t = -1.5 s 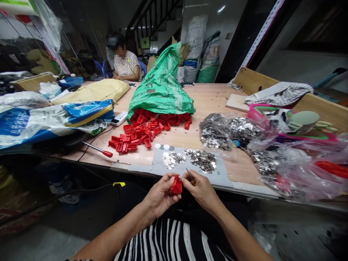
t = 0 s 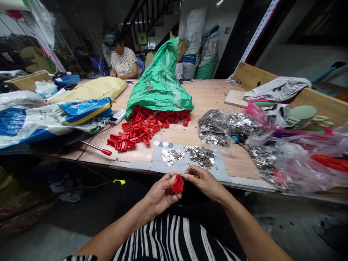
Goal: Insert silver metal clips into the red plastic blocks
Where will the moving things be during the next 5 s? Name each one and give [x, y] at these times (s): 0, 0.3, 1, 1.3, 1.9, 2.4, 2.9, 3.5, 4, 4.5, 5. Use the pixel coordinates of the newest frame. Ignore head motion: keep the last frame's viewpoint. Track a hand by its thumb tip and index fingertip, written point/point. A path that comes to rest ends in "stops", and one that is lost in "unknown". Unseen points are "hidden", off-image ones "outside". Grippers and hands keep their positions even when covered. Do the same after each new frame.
red plastic block: [177, 185] [178, 188] [180, 180] [179, 183] [181, 195] [165, 180] [154, 171] [158, 169] [166, 175] [167, 172] [164, 167]
small yellow-handled screwdriver: [194, 172] [190, 178] [196, 175] [194, 179] [197, 190] [180, 177] [179, 173] [179, 169] [183, 174] [186, 172] [177, 172]
silver metal clip: hidden hidden hidden hidden hidden hidden hidden [167, 170] [172, 174] [174, 174] [169, 169]
left hand: [176, 176]/[178, 175] [179, 179]/[180, 179] [182, 185]/[181, 173] [179, 187]/[184, 178] [184, 199]/[188, 189] [165, 183]/[165, 176] [155, 174]/[154, 165] [158, 172]/[159, 159] [170, 181]/[172, 166] [171, 176]/[169, 163] [167, 170]/[170, 160]
right hand: [183, 174]/[187, 177] [180, 180]/[187, 182] [184, 176]/[190, 178] [184, 180]/[191, 184] [186, 191]/[187, 189] [171, 180]/[171, 177] [169, 164]/[169, 165] [168, 169]/[169, 170] [171, 174]/[177, 174] [180, 170]/[178, 170] [176, 172]/[171, 171]

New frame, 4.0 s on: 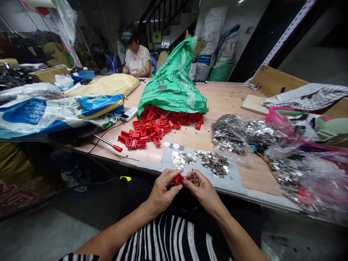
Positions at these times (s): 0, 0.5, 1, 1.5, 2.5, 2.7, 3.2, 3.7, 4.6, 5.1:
red plastic block: [177, 180] [177, 176] [173, 170] [174, 170] [180, 179] [180, 180] [184, 186] hidden hidden hidden
red plastic block: hidden hidden hidden hidden hidden hidden hidden hidden [158, 143] [165, 150]
small yellow-handled screwdriver: [195, 180] [198, 178] [187, 177] [186, 177] [190, 183] [190, 184] hidden hidden hidden hidden
silver metal clip: [183, 178] [185, 180] [179, 172] [178, 172] hidden hidden hidden hidden hidden hidden
left hand: [181, 186]/[184, 170] [182, 181]/[180, 166] [177, 174]/[180, 164] [177, 174]/[180, 165] [178, 174]/[176, 176] [177, 174]/[178, 176] [181, 180]/[181, 183] [170, 188]/[170, 181] [162, 148]/[160, 143] [162, 154]/[162, 155]
right hand: [182, 179]/[187, 180] [192, 176]/[189, 175] [186, 177]/[181, 175] [185, 176]/[181, 176] [189, 185]/[182, 171] [188, 184]/[180, 173] [193, 181]/[184, 182] [222, 181]/[221, 180] [212, 173]/[213, 175] [213, 171]/[213, 171]

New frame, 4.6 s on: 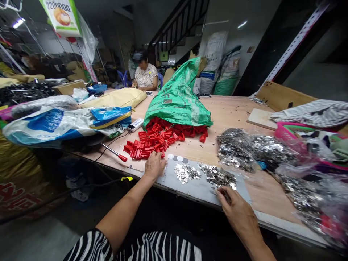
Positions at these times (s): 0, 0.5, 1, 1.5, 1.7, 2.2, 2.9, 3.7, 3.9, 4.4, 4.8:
red plastic block: [162, 154] [168, 163] [186, 187] [187, 192] [187, 192] [189, 196] [193, 204] [190, 199] [190, 202] [189, 202] [191, 204]
small yellow-handled screwdriver: hidden hidden [204, 193] [202, 199] [202, 199] [213, 201] [211, 206] [208, 208] [206, 208] [207, 209] [209, 206]
silver metal clip: hidden [218, 189] [193, 186] [194, 193] [194, 194] [194, 194] [193, 199] hidden hidden hidden hidden
left hand: [165, 160]/[164, 155] [165, 167]/[165, 168] [185, 190]/[189, 183] [188, 194]/[192, 190] [188, 194]/[192, 190] [195, 201]/[195, 193] [194, 198]/[191, 202] [194, 204]/[194, 196] [194, 205]/[195, 199] [193, 206]/[193, 196] [193, 207]/[195, 200]
right hand: [217, 191]/[218, 192] [217, 188]/[218, 189] [196, 188]/[195, 189] [198, 195]/[195, 196] [198, 195]/[195, 195] [200, 195]/[199, 198] [197, 200]/[197, 203] [200, 203]/[198, 205] [198, 203]/[198, 206] [199, 203]/[195, 205] [198, 201]/[200, 204]

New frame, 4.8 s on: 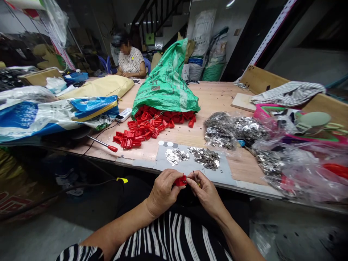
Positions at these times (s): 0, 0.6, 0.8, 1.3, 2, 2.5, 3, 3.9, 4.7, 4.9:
red plastic block: [181, 181] [180, 183] [180, 183] [179, 182] [180, 180] [181, 181] [180, 184] [181, 184] [182, 190] [175, 181]
small yellow-handled screwdriver: [196, 181] [195, 181] [194, 180] [195, 180] [197, 179] [198, 179] [195, 180] [195, 179] [188, 181] [193, 180]
left hand: [182, 183]/[184, 177] [181, 181]/[184, 176] [180, 183]/[185, 177] [180, 183]/[184, 177] [183, 185]/[183, 173] [183, 185]/[184, 177] [185, 188]/[185, 181] [184, 187]/[185, 180] [180, 187]/[190, 184] [179, 182]/[181, 176]
right hand: [187, 178]/[189, 180] [185, 179]/[186, 184] [184, 179]/[186, 184] [185, 180]/[186, 183] [186, 178]/[190, 182] [186, 179]/[190, 181] [185, 180]/[190, 183] [186, 178]/[188, 182] [182, 183]/[185, 187] [185, 180]/[186, 182]

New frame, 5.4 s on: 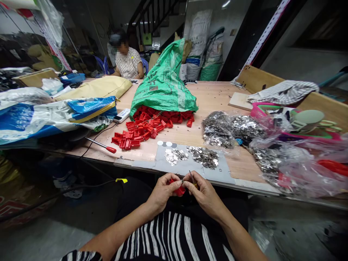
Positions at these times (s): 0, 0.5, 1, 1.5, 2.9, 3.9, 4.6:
red plastic block: [178, 188] [179, 189] [175, 181] [177, 183] [178, 184] [181, 188] [175, 180]
left hand: [182, 181]/[181, 184] [183, 182]/[181, 185] [184, 188]/[176, 175] [180, 188]/[180, 174] [180, 189]/[181, 177] [183, 183]/[182, 182] [181, 185]/[177, 170]
right hand: [184, 181]/[185, 184] [186, 181]/[187, 187] [186, 181]/[188, 188] [185, 181]/[187, 188] [187, 183]/[188, 189] [188, 182]/[190, 188] [188, 182]/[191, 189]

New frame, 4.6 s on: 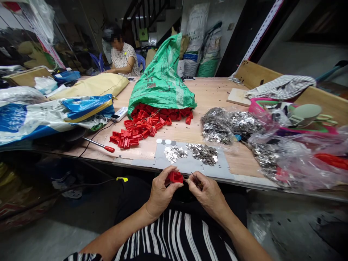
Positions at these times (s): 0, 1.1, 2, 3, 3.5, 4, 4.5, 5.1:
red plastic block: [175, 178] [177, 182] [177, 183] [178, 185] [178, 183] [180, 186] [180, 187] [178, 183]
left hand: [181, 183]/[177, 168] [181, 187]/[181, 175] [181, 188]/[180, 176] [183, 191]/[182, 179] [182, 187]/[180, 176] [185, 192]/[184, 180] [187, 194]/[185, 182] [184, 189]/[180, 177]

